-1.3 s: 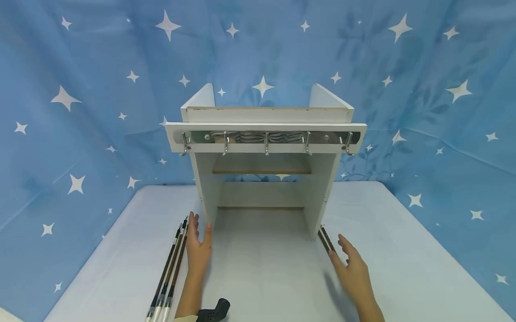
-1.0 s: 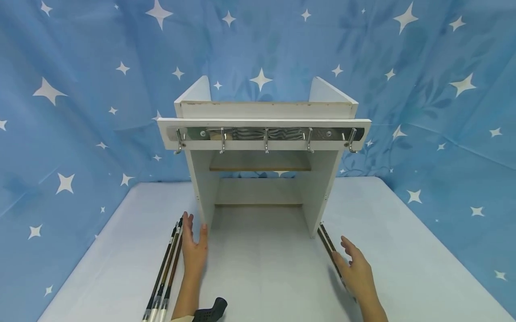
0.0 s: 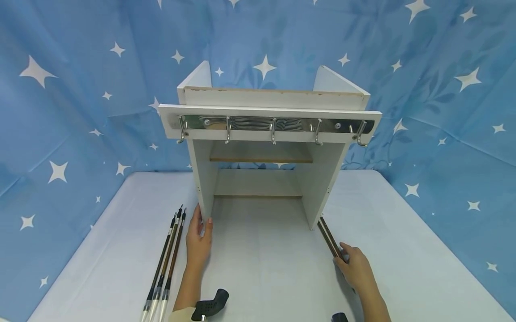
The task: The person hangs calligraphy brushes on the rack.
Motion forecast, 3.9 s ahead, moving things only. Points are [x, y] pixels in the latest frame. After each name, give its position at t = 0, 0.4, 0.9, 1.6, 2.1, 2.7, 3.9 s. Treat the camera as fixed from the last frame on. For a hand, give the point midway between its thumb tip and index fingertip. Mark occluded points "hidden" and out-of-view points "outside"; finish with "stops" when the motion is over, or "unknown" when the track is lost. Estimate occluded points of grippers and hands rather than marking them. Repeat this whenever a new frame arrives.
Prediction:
reddish-brown calligraphy brush: [337, 248] [334, 251] [335, 253] [345, 235] [353, 222] [363, 210] [361, 204]
right hand: [343, 253] [341, 258] [342, 260] [351, 245] [357, 235] [362, 227] [359, 222]

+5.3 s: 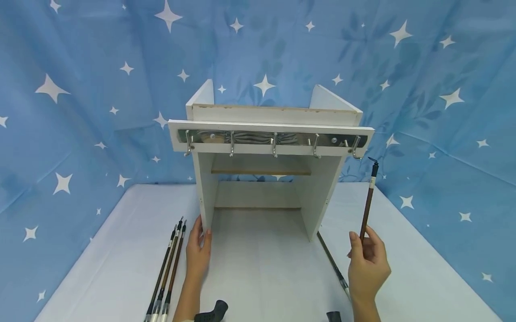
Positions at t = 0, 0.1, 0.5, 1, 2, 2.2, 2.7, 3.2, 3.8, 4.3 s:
reddish-brown calligraphy brush: [366, 215] [370, 216] [370, 203] [356, 215] [354, 214] [353, 214] [353, 214] [350, 213] [347, 213] [343, 212]
right hand: [362, 231] [363, 232] [371, 224] [358, 232] [357, 231] [357, 232] [356, 232] [353, 232] [350, 232] [345, 230]

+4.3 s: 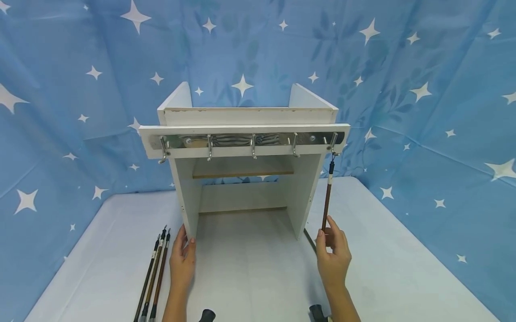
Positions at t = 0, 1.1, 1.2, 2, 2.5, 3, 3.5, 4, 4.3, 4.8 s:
reddish-brown calligraphy brush: [326, 208] [322, 202] stops
brown calligraphy brush: [314, 248] [314, 248] [314, 248] [314, 248] [320, 254] [321, 251] [322, 244] [330, 227] [339, 215] [336, 210]
right hand: [328, 227] [319, 236] [322, 238] [322, 249] [322, 256] [322, 252] [326, 243] [333, 234] [338, 225] [334, 224]

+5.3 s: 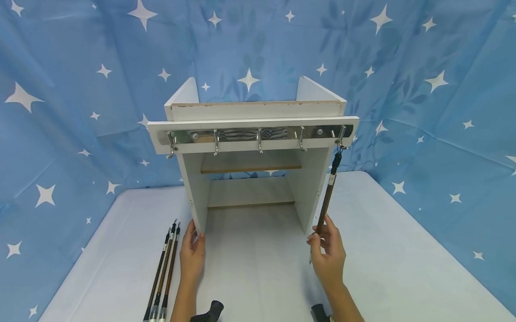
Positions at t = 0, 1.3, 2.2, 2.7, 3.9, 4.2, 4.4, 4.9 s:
brown calligraphy brush: [324, 208] [304, 207] [300, 208] [299, 206] [293, 204] [292, 197] stops
right hand: [324, 226] [310, 230] [306, 231] [303, 229] [293, 250] [293, 249] [295, 243] [309, 230]

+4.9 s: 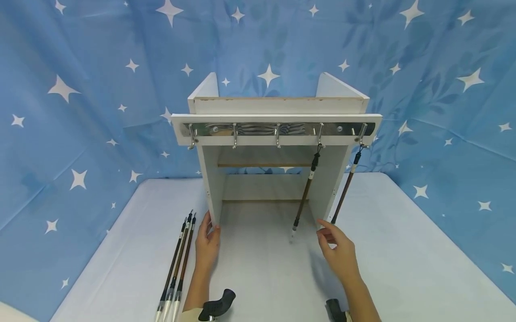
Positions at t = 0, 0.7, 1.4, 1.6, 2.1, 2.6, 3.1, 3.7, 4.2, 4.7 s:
dark calligraphy brush: [171, 266] [171, 266] [171, 266] [171, 266] [171, 266] [171, 266] [175, 260] [176, 252] [175, 236] [160, 212]
left hand: [217, 218] [217, 220] [218, 219] [217, 219] [206, 225] [178, 251] [182, 256] [183, 245] [182, 228] [166, 201]
right hand: [323, 228] [362, 208] [331, 216] stops

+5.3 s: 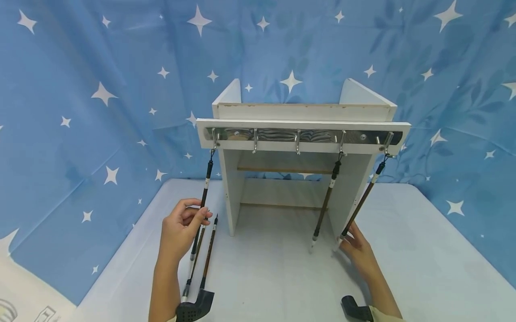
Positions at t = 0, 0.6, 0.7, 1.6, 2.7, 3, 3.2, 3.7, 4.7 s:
dark calligraphy brush: [202, 210] [201, 208] [200, 208] [198, 207] [193, 205] stops

